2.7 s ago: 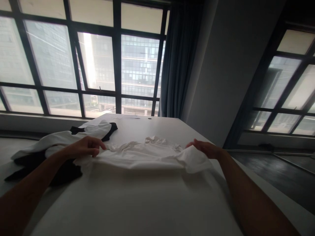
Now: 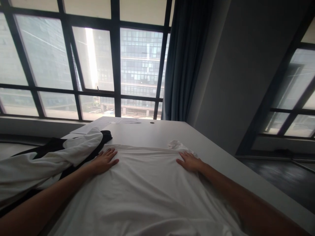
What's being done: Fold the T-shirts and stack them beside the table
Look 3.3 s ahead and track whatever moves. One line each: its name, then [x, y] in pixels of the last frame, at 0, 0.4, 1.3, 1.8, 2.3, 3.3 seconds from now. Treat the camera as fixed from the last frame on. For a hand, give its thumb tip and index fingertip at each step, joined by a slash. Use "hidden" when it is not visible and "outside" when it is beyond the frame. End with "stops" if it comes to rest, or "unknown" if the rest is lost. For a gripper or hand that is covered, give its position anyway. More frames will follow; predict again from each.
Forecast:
white T-shirt: [147, 185] [149, 182] [147, 199] [149, 197] [148, 195] [156, 204]
left hand: [118, 160]/[117, 152] [121, 153]/[121, 149] outside/[65, 229] outside/[62, 228] outside/[63, 233] outside
right hand: [176, 160]/[178, 153] [182, 153]/[183, 150] outside/[227, 226] [239, 220]/[232, 208] [222, 190]/[223, 189] outside/[239, 209]

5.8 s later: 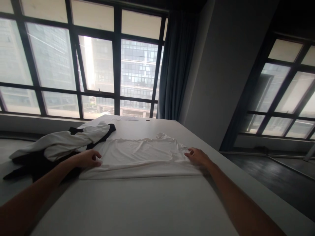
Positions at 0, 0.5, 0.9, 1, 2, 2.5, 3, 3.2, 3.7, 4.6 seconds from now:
left hand: [101, 162]/[100, 158] [100, 145]/[97, 145] [101, 154]/[100, 150] [102, 156]/[102, 148] [105, 150]/[104, 152] [111, 154]/[113, 150] [111, 154]/[111, 153] [113, 146]/[113, 145] [113, 140]/[114, 139] [101, 150]/[101, 151]
right hand: [187, 154]/[188, 151] [186, 143]/[184, 141] [181, 152]/[182, 147] [181, 154]/[183, 148] [175, 149]/[174, 149] [168, 147]/[168, 143] unknown

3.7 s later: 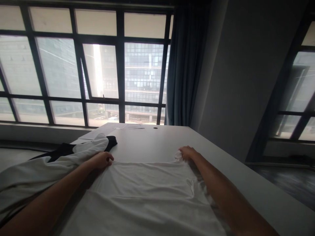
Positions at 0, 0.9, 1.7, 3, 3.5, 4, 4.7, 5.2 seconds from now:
white T-shirt: [147, 195] [154, 225] [156, 222] [154, 201] [156, 209] [155, 209] [156, 217] [157, 220]
left hand: [110, 163]/[113, 159] [85, 193]/[87, 191] [88, 204]/[85, 202] [80, 202]/[74, 201] [70, 211]/[69, 204] [59, 230]/[66, 215] [72, 218]/[80, 202] outside/[63, 228]
right hand: [184, 157]/[179, 151] [239, 227]/[232, 218] [239, 214]/[240, 211] [241, 206]/[243, 206] [251, 200]/[251, 199] [262, 219]/[263, 217] [267, 218]/[251, 200] [271, 232]/[265, 223]

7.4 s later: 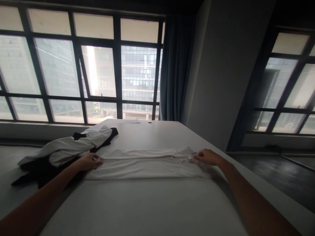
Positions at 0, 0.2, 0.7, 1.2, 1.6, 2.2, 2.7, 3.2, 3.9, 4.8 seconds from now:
white T-shirt: [148, 165] [148, 165] [148, 165] [149, 165] [150, 168] [147, 167] [145, 167] [144, 163] [136, 161] [150, 156]
left hand: [103, 163]/[99, 162] [102, 165]/[96, 165] [103, 158]/[99, 158] [94, 171]/[97, 161] [98, 166]/[98, 162] [111, 160]/[112, 160] [109, 157]/[108, 158] [114, 164]/[116, 157] [117, 164]/[121, 162] [131, 190]/[138, 177]
right hand: [193, 159]/[200, 163] [200, 172]/[205, 170] [201, 158]/[202, 159] [210, 170]/[210, 167] [209, 171]/[213, 173] [183, 157]/[183, 158] [179, 163]/[186, 166] [170, 159]/[172, 153] [149, 144]/[153, 141] [172, 161]/[165, 158]

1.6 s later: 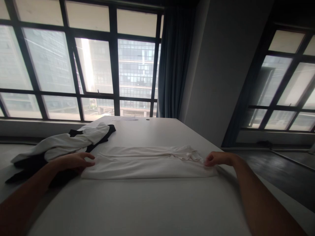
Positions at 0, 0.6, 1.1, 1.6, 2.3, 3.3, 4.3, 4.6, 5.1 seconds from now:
white T-shirt: [148, 163] [145, 163] [143, 163] [141, 158] [134, 157] [148, 152] [146, 154] [145, 151] [145, 151]
left hand: [96, 162]/[95, 158] [108, 156]/[109, 157] [106, 153]/[105, 155] [112, 160]/[113, 154] [115, 160]/[119, 158] [129, 184]/[136, 172] [131, 171]/[127, 176] [132, 137]/[131, 145] [132, 165]/[134, 162]
right hand: [204, 166]/[208, 167] [180, 153]/[180, 154] [176, 159]/[182, 161] [167, 154]/[169, 148] [147, 140]/[151, 137] [169, 157]/[162, 153] [166, 163]/[164, 166] [160, 146]/[159, 147] [160, 158]/[156, 154]

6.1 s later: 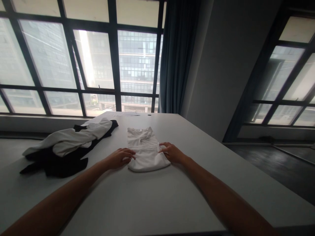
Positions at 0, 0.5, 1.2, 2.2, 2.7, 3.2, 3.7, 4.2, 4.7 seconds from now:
white T-shirt: [146, 152] [145, 161] [141, 155] [178, 141] [199, 147] [222, 153] stops
white T-shirt: [71, 139] [71, 139] [71, 139] [71, 139] [71, 139] [95, 142] [122, 146] [133, 151] [141, 145]
left hand: [132, 161]/[135, 160] [128, 159]/[128, 162] [142, 160]/[139, 150] [133, 156]/[134, 150] [122, 154]/[123, 151] unknown
right hand: [164, 153]/[158, 153] [164, 156]/[163, 160] [143, 163]/[142, 153] [174, 145]/[177, 142] unknown

